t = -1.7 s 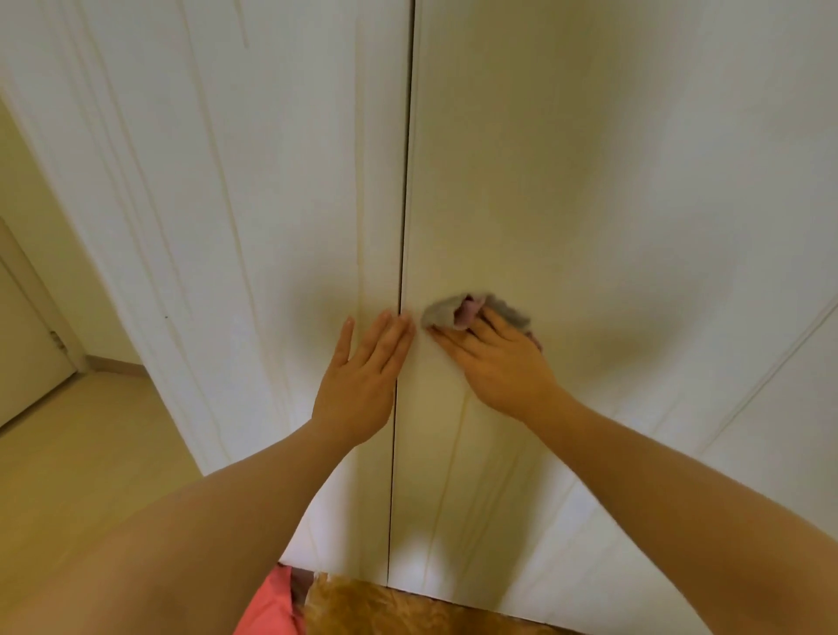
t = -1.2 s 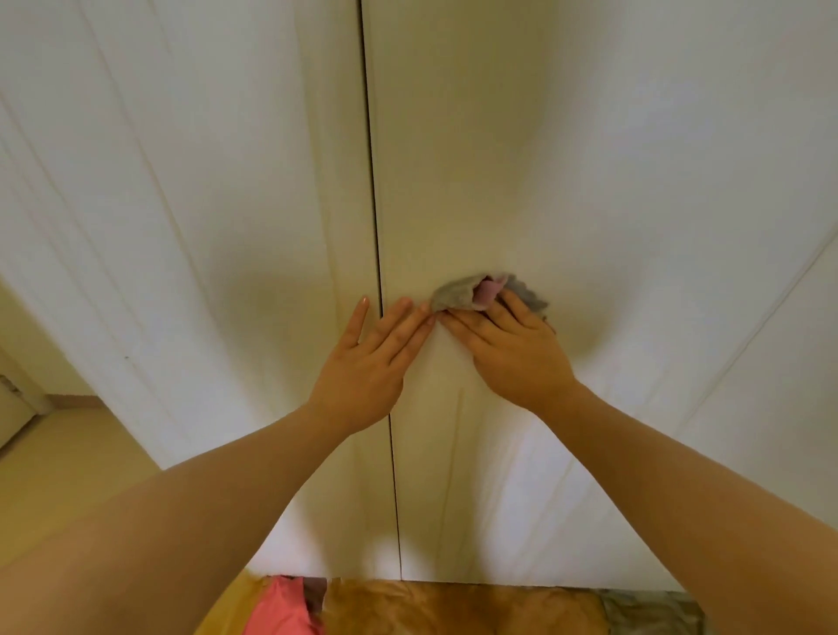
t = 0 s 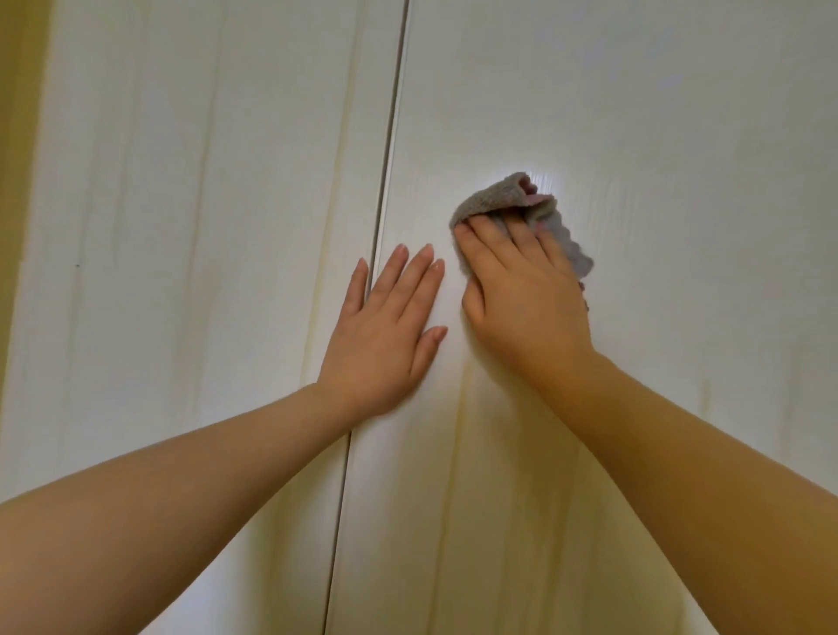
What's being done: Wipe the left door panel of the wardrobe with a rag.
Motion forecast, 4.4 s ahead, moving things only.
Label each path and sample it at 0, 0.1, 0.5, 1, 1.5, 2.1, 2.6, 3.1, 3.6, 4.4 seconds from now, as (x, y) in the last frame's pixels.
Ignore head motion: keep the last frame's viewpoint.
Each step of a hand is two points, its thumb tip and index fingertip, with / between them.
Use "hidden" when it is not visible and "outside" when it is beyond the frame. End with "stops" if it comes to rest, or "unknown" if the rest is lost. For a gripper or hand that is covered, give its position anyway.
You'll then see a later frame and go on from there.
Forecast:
gray and pink rag: (521, 225) (522, 228) (550, 293) (562, 247) (614, 217) (527, 242) (513, 277) (467, 396) (477, 324) (472, 339)
left hand: (443, 314)/(433, 257) (441, 312)/(430, 259) (440, 319)/(422, 269) (442, 335)/(427, 282) (441, 333)/(428, 280) (429, 335)/(426, 283) (512, 348)/(517, 298) (464, 446)/(473, 382) (475, 370)/(468, 310) (465, 390)/(463, 327)
right hand: (476, 270)/(466, 221) (476, 274)/(466, 229) (518, 344)/(492, 306) (545, 301)/(512, 267) (550, 258)/(557, 216) (496, 284)/(483, 258) (621, 250)/(599, 181) (593, 290)/(597, 232) (601, 286)/(598, 229) (684, 281)/(705, 213)

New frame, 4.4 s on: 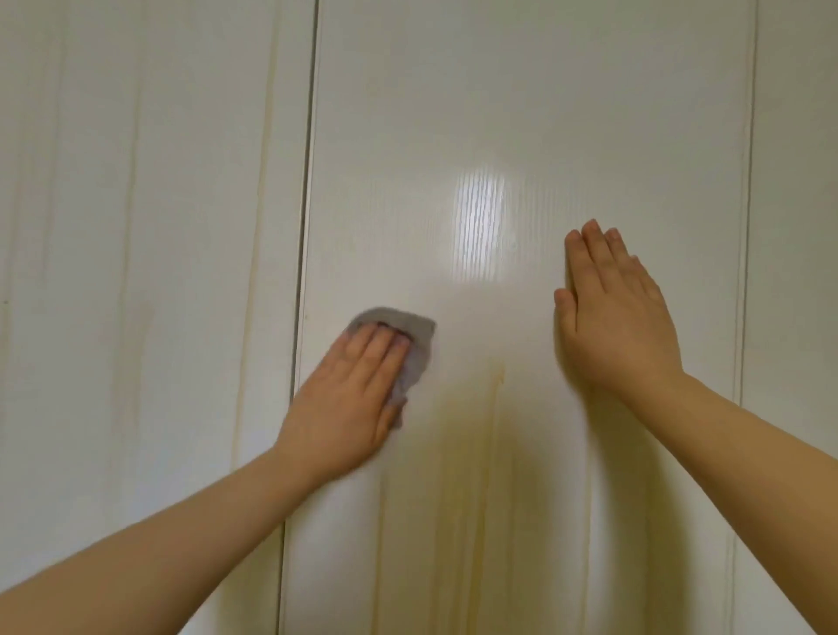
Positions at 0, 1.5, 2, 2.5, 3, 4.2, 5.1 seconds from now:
gray and pink rag: (397, 346) (475, 388) (441, 268) (533, 398) (599, 440) (670, 434) (676, 516)
left hand: (392, 393)/(389, 335) (454, 417)/(464, 369) (449, 326)/(436, 273) (514, 439)/(523, 393) (560, 464)/(580, 431) (635, 440)/(639, 427) (631, 533)/(658, 509)
right hand: (565, 282)/(578, 223) (643, 344)/(623, 303) (663, 376)/(636, 331) (711, 399)/(686, 344) (723, 412)/(691, 343) (737, 409)/(718, 341) (782, 511)/(746, 423)

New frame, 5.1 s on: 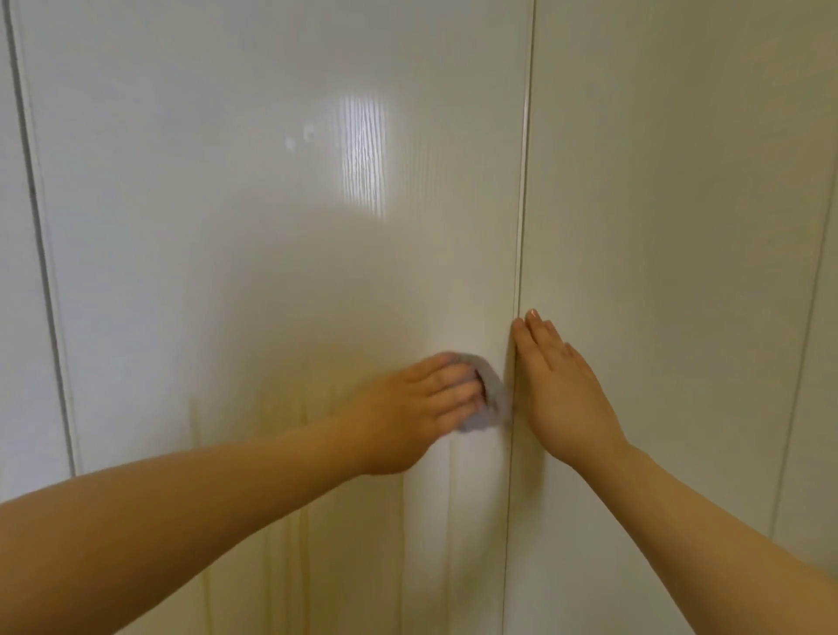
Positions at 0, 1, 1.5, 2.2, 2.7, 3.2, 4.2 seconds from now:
gray and pink rag: (474, 390) (380, 297) (340, 443) (226, 444) (200, 431) (205, 362) (333, 518)
left hand: (438, 410)/(463, 388) (357, 342)/(375, 308) (305, 448)/(339, 431) (198, 466)/(239, 431) (165, 463)/(199, 418) (193, 417)/(205, 359) (299, 536)/(328, 501)
right hand: (542, 371)/(523, 306) (506, 380)/(493, 310) (447, 398)/(420, 343) (376, 390)/(360, 318) (381, 392)/(364, 320) (387, 416)/(364, 348) (451, 475)/(429, 427)

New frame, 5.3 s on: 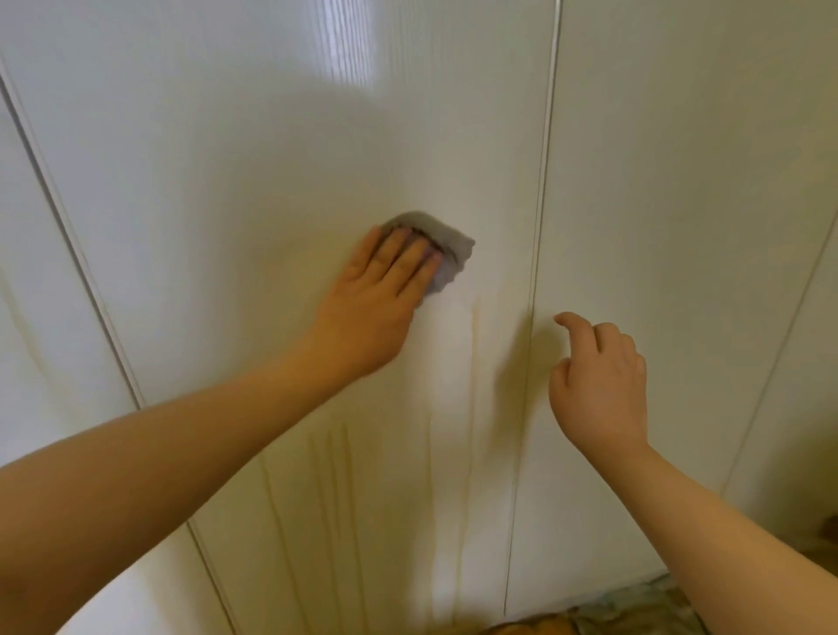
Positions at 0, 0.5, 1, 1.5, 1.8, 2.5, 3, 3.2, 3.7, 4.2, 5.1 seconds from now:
gray and pink rag: (429, 250) (491, 346) (477, 367) (452, 354) (459, 437) (483, 428) (433, 425) (286, 446) (222, 442) (221, 449) (229, 493)
left hand: (396, 291)/(413, 254) (454, 359)/(468, 338) (446, 378)/(453, 357) (413, 373)/(431, 348) (420, 449)/(431, 428) (448, 451)/(459, 426) (405, 444)/(416, 421) (257, 463)/(291, 432) (196, 458)/(236, 429) (192, 466)/(233, 433) (205, 503)/(246, 475)
right hand: (576, 365)/(562, 317) (580, 374)/(565, 328) (572, 370)/(556, 319) (566, 420)/(548, 369) (545, 433)/(528, 381) (528, 459)/(514, 412) (499, 446)/(487, 403) (450, 436)/(433, 391) (405, 423)/(393, 395) (399, 408)/(395, 393) (463, 462)/(458, 413)

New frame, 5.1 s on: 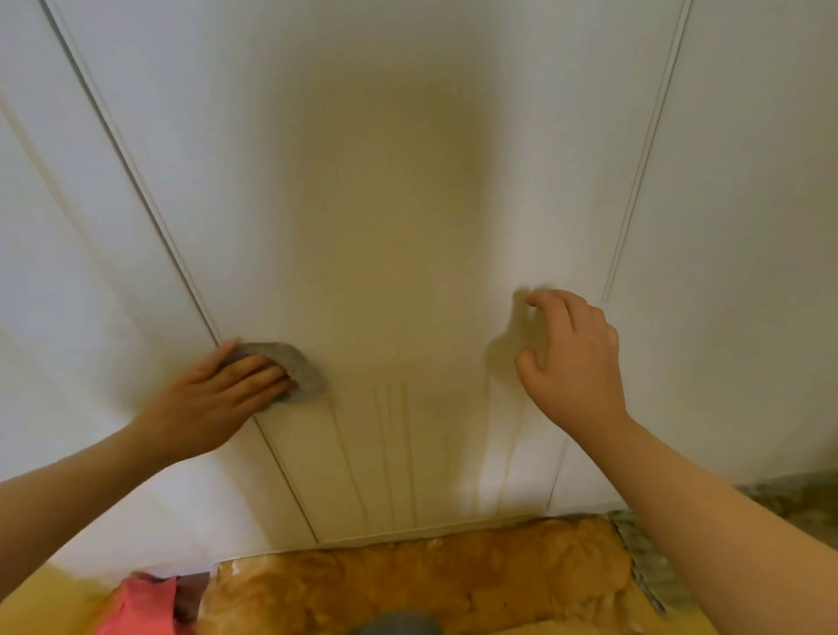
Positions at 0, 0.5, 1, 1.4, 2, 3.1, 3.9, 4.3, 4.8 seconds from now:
gray and pink rag: (278, 371) (307, 374) (339, 395) (340, 390) (335, 431) (342, 384) (340, 465) (358, 521) (373, 517)
left hand: (255, 379)/(293, 353) (293, 389)/(318, 361) (332, 410)/(345, 383) (343, 409)/(343, 382) (361, 449)/(338, 414) (383, 412)/(340, 373) (383, 473)/(339, 451) (389, 488)/(336, 509) (306, 496)/(351, 484)
right hand: (531, 353)/(526, 301) (504, 359)/(499, 311) (485, 396)/(481, 360) (448, 415)/(449, 384) (425, 449)/(438, 412) (434, 478)/(449, 434) (429, 491)/(443, 452) (429, 495)/(444, 455) (439, 499)/(452, 459)

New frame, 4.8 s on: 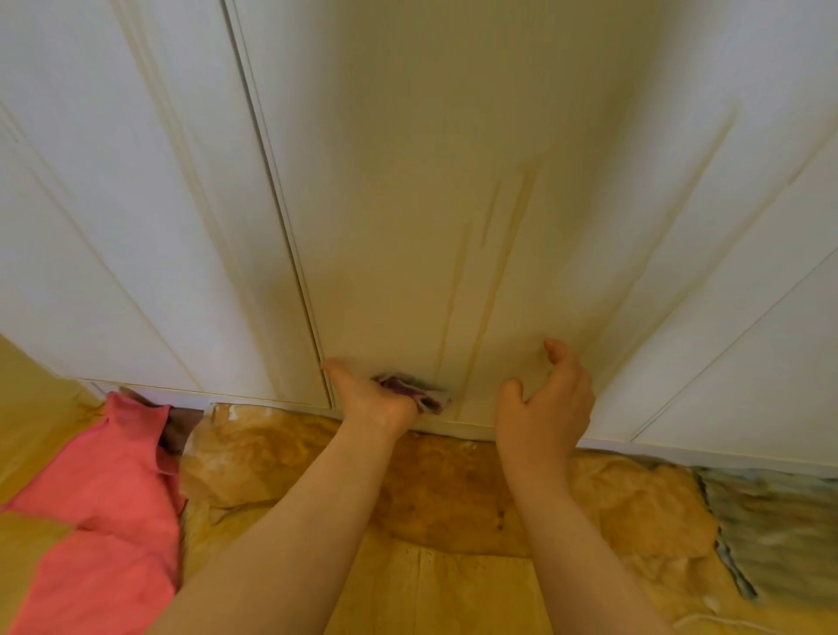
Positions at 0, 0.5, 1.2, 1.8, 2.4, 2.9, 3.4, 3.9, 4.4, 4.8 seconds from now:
gray and pink rag: (411, 391) (417, 375) (413, 234) (442, 261) (508, 168) (537, 127) (485, 278) (462, 363) (442, 399) (427, 425)
left hand: (331, 341)/(388, 348) (340, 321)/(399, 330) (493, 300)/(447, 205) (506, 346)/(462, 252) (599, 255)/(537, 138) (591, 226)/(543, 106) (531, 334)/(491, 262) (495, 419)/(464, 368) (475, 464)/(440, 427) (477, 467)/(430, 419)
right hand: (518, 383)/(548, 336) (524, 392)/(556, 346) (561, 367)/(602, 308) (582, 373)/(640, 287) (601, 364)/(671, 277) (597, 376)/(659, 292) (597, 388)/(660, 311) (576, 397)/(629, 325) (574, 416)/(616, 351) (568, 424)/(605, 361)

